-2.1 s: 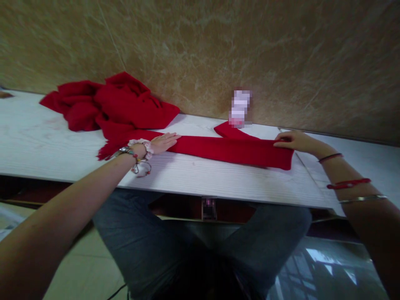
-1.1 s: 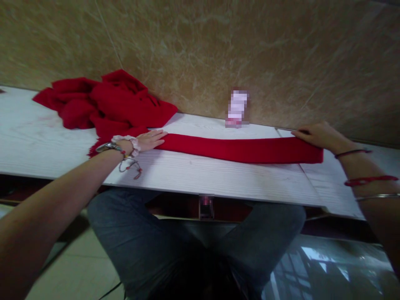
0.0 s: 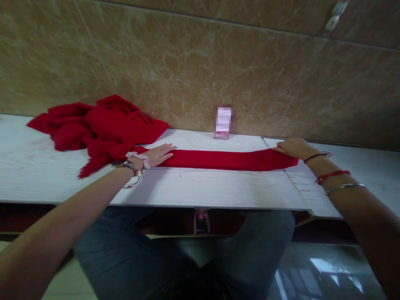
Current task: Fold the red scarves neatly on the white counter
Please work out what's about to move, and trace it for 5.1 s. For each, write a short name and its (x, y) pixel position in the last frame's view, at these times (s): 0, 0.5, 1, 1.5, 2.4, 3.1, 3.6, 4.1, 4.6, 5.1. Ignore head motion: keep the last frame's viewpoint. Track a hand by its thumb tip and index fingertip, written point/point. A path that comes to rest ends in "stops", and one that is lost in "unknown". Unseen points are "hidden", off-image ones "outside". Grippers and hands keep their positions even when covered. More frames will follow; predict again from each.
red fringed scarf: (202, 159) (201, 160) (205, 160) (205, 160) (200, 157) (200, 157) (211, 159) (214, 159) stops
left hand: (170, 155)/(173, 149) (165, 155)/(168, 149) (202, 160)/(204, 152) (200, 160)/(203, 152) (224, 167)/(228, 159) (223, 167)/(227, 160) (216, 163)/(218, 156) (211, 161)/(210, 152) stops
right hand: (273, 150)/(280, 152) (271, 153)/(275, 155) (275, 160)/(273, 155) (246, 162)/(242, 153) (248, 161)/(243, 154) (289, 153)/(289, 149) (232, 163)/(227, 155) (253, 157)/(248, 151) (229, 164)/(224, 157) (229, 166)/(222, 158)

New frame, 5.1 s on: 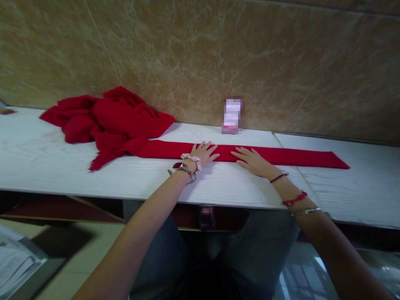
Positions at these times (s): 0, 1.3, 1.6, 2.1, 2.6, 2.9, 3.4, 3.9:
left hand: (218, 155)/(216, 146) (169, 149)/(168, 143) (177, 154)/(178, 146) (177, 155)/(182, 151) (173, 154)/(178, 153) (178, 158)/(181, 150) (182, 160)/(187, 154) (191, 157)/(193, 155)
right hand: (237, 161)/(230, 153) (229, 161)/(230, 153) (207, 161)/(201, 155) (216, 157)/(206, 154) (216, 158)/(208, 156) (216, 162)/(207, 156) unknown

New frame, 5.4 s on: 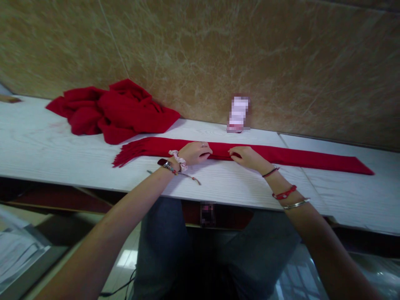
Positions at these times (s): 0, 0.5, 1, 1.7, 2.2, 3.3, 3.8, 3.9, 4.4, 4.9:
left hand: (209, 154)/(212, 155) (209, 158)/(210, 159) (211, 157)/(212, 146) (210, 160)/(209, 145) (209, 158)/(213, 151) (208, 156)/(209, 153) (203, 157)/(205, 159) (205, 159)/(205, 159) (206, 155)/(209, 146) (206, 156)/(210, 146)
right hand: (232, 156)/(228, 158) (233, 159)/(230, 162) (222, 156)/(217, 147) (212, 156)/(214, 146) (222, 156)/(221, 145) (223, 150)/(219, 151) (222, 158)/(219, 160) (222, 159)/(219, 161) (219, 155)/(217, 146) (218, 155)/(215, 146)

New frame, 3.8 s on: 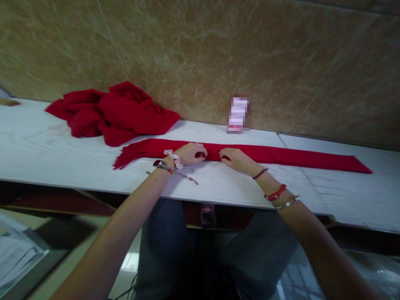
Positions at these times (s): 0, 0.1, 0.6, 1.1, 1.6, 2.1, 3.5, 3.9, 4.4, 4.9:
red fringed scarf: (225, 152) (225, 153) (224, 153) (220, 152) (219, 152) (206, 154) (202, 152) (202, 153) stops
left hand: (203, 158)/(205, 159) (205, 160)/(205, 160) (207, 156)/(209, 147) (206, 157)/(209, 147) (206, 157)/(208, 147) (175, 157)/(179, 148) (212, 158)/(216, 154) (225, 160)/(227, 161) (220, 157)/(226, 159) (219, 165)/(224, 163)
right hand: (222, 159)/(220, 161) (222, 160)/(219, 162) (219, 156)/(217, 146) (218, 156)/(215, 147) (279, 159)/(278, 152) (276, 162)/(273, 155) (274, 160)/(266, 155) (274, 166)/(264, 161) (275, 164)/(267, 160) (278, 173)/(268, 169)

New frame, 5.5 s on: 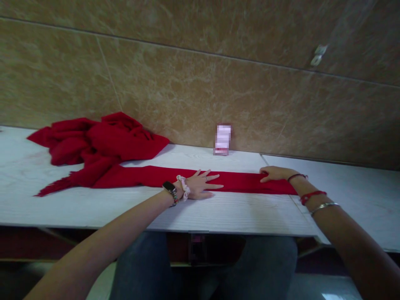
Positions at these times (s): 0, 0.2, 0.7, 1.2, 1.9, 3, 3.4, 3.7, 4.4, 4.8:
red fringed scarf: (185, 178) (186, 178) (186, 168) (185, 168) (184, 169) (185, 168) (185, 168) (185, 168) (187, 167) (190, 168)
left hand: (212, 196)/(222, 188) (215, 197)/(225, 189) (236, 179)/(241, 173) (202, 169)/(207, 164) (197, 171)/(200, 170) (216, 194)/(224, 190) (213, 196)/(226, 189) (208, 184)/(211, 182) (197, 179)/(200, 179) (192, 171)/(194, 167)

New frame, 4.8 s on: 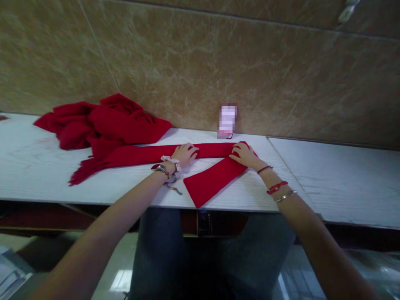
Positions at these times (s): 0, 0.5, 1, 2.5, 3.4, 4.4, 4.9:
left hand: (195, 153)/(197, 150) (193, 158)/(196, 152) (192, 158)/(196, 153) (192, 158)/(196, 152) (193, 160)/(199, 157) (190, 156)/(189, 149) (186, 155)/(184, 147)
right hand: (230, 155)/(232, 155) (233, 159)/(234, 159) (230, 160)/(231, 160) (231, 158)/(232, 159) (233, 155)/(231, 150) (227, 162)/(223, 155) (227, 164)/(226, 163)

